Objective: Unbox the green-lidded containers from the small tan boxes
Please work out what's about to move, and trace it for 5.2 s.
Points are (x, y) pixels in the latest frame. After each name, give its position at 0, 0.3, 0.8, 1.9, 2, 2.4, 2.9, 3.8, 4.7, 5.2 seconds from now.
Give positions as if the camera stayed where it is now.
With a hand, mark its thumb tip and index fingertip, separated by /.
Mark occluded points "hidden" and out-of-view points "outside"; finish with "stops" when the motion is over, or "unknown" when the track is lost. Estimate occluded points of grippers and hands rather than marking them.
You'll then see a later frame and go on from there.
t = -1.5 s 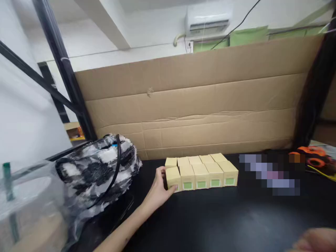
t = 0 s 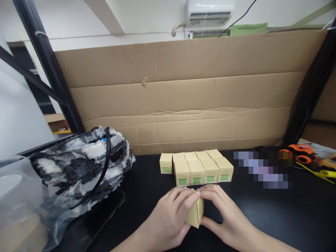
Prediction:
small tan box with green label: (194, 211) (191, 202) (189, 206) (188, 188) (175, 176) (159, 164) (190, 199) (183, 194) (146, 168) (139, 170)
small tan box with green label: (166, 163) (166, 163) (166, 163) (166, 163) (166, 163) (166, 163) (166, 163) (166, 163) (164, 166) (177, 171)
green-lidded container: hidden hidden (188, 195) (205, 189) (214, 184) (206, 207) (210, 213) stops
left hand: (188, 217)/(201, 196) (184, 211)/(194, 186) (182, 207)/(187, 196) (178, 188)/(187, 188) (170, 180)/(171, 169) (161, 162)/(151, 159) (185, 183)/(183, 180) (175, 171)/(183, 176) (148, 163)/(146, 159) (151, 150)/(150, 150)
right hand: (205, 215)/(196, 199) (205, 208)/(207, 204) (210, 221)/(192, 208) (204, 187)/(205, 189) (206, 187)/(209, 184) (205, 212)/(204, 192) (214, 216)/(203, 215) (216, 249)/(207, 246) (162, 160)/(162, 155) (182, 176)/(179, 157)

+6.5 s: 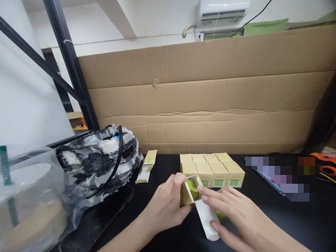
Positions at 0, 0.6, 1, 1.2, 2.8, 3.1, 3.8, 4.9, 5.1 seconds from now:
small tan box with green label: (192, 195) (225, 179) (230, 171) (225, 167) (226, 161) (194, 150) (178, 175) (179, 178) (164, 163)
green-lidded container: (193, 190) (213, 185) (226, 181) (234, 179) (243, 206) stops
clear plastic container cover: hidden hidden hidden hidden hidden (239, 168) (252, 192) (257, 195) (257, 195)
left hand: (188, 199)/(190, 181) (218, 167)/(229, 167) (224, 173)/(235, 170) (204, 163)/(224, 158) (229, 165)/(242, 166) (191, 158)/(188, 141) (182, 178)/(182, 169) (174, 169)/(177, 167) (166, 160)/(158, 149)
right hand: (215, 215)/(201, 201) (226, 168)/(216, 162) (225, 171)/(219, 160) (228, 169)/(221, 167) (234, 159)/(227, 161) (234, 166)/(234, 163) (237, 183)/(237, 174) unknown

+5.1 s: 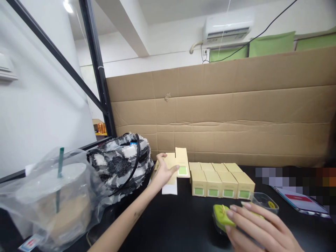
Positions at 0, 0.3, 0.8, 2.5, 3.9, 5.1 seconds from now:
small tan box with green label: (176, 168) (175, 171) (172, 169) (165, 175) stops
small tan box with green label: (198, 184) (198, 184) (198, 185) (231, 166) (195, 188) (169, 165)
left hand: (178, 166)/(170, 156) (182, 166)/(180, 161) (183, 170)/(181, 164) (221, 166)/(234, 160) (195, 188)/(186, 180) (170, 158)/(167, 153)
right hand: (235, 225)/(225, 229) (211, 180)/(207, 180) (203, 187)/(196, 178) (242, 170)/(226, 171) (227, 214)/(218, 195) (192, 170)/(190, 163)

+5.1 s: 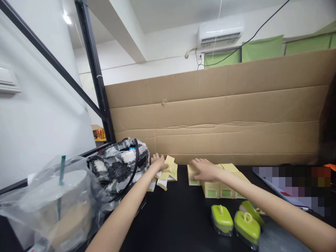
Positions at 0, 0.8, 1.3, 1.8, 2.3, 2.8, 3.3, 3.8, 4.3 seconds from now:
small tan box with green label: (194, 175) (209, 191) (203, 193) (199, 183) (227, 171) (203, 167) (189, 172) (189, 181) (190, 181)
green-lidded container: hidden hidden hidden (200, 181) (214, 184) (230, 187) (203, 231) stops
left hand: (169, 162)/(166, 157) (200, 188)/(196, 164) (203, 206)/(203, 180) (197, 190)/(196, 173) (227, 175)/(237, 178) (192, 171)/(196, 160) (189, 174)/(180, 164) (189, 176)/(190, 172) (190, 176)/(193, 174)
right hand: (191, 173)/(189, 166) (214, 199)/(206, 176) (228, 214)/(221, 200) (217, 201)/(210, 181) (230, 171)/(223, 172) (225, 187)/(219, 173) outside/(193, 218) (204, 189)/(192, 183) (209, 189)/(194, 184)

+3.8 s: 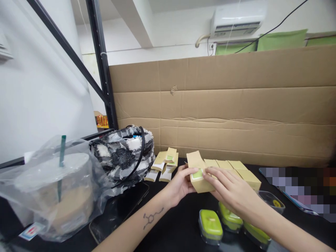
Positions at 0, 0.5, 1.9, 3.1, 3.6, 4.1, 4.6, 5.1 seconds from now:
small tan box with green label: (198, 174) (199, 174) (170, 158) (163, 154) stops
small tan box with green label: hidden hidden (218, 182) (220, 178) (216, 177) (211, 174) (211, 175) (226, 162)
green-lidded container: hidden hidden hidden hidden hidden hidden (210, 173) (224, 174)
left hand: (197, 169)/(197, 165) (197, 169)/(201, 168) (175, 153)/(173, 150) (219, 193)/(218, 161) (215, 190)/(214, 162) (210, 184)/(207, 164) (207, 181)/(205, 165) (218, 162)/(233, 161)
right hand: (213, 184)/(200, 177) (218, 184)/(202, 178) (225, 184)/(217, 176) (222, 187)/(219, 171) (225, 186)/(233, 180) (229, 187)/(220, 179) (227, 189)/(217, 178) (237, 157)/(224, 163)

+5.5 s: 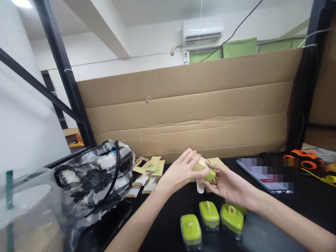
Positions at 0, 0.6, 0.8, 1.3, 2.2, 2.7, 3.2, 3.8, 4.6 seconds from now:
small tan box with green label: (200, 167) (169, 155) (174, 154) (177, 160) (170, 163) (175, 177) (173, 175) (169, 172) (169, 172)
small tan box with green label: (188, 168) (188, 168) (188, 168) (188, 168) (188, 168) (189, 174) (193, 166) (199, 177) (205, 176)
green-lidded container: (209, 175) (191, 199) (192, 201) stops
left hand: (196, 172)/(206, 171) (172, 158)/(163, 145) (178, 155)/(170, 150) (178, 155)/(183, 158) (178, 159)/(171, 156) (185, 178)/(182, 177) (186, 161)/(186, 157) (208, 190)/(206, 165) (200, 175)/(210, 169)
right hand: (206, 166)/(203, 168) (187, 206)/(189, 192) (186, 182)/(182, 170) (190, 167)/(188, 170) (191, 166)/(191, 162) (190, 168)/(189, 164) (202, 171)/(201, 158) (218, 184)/(221, 178) (214, 170)/(205, 173)

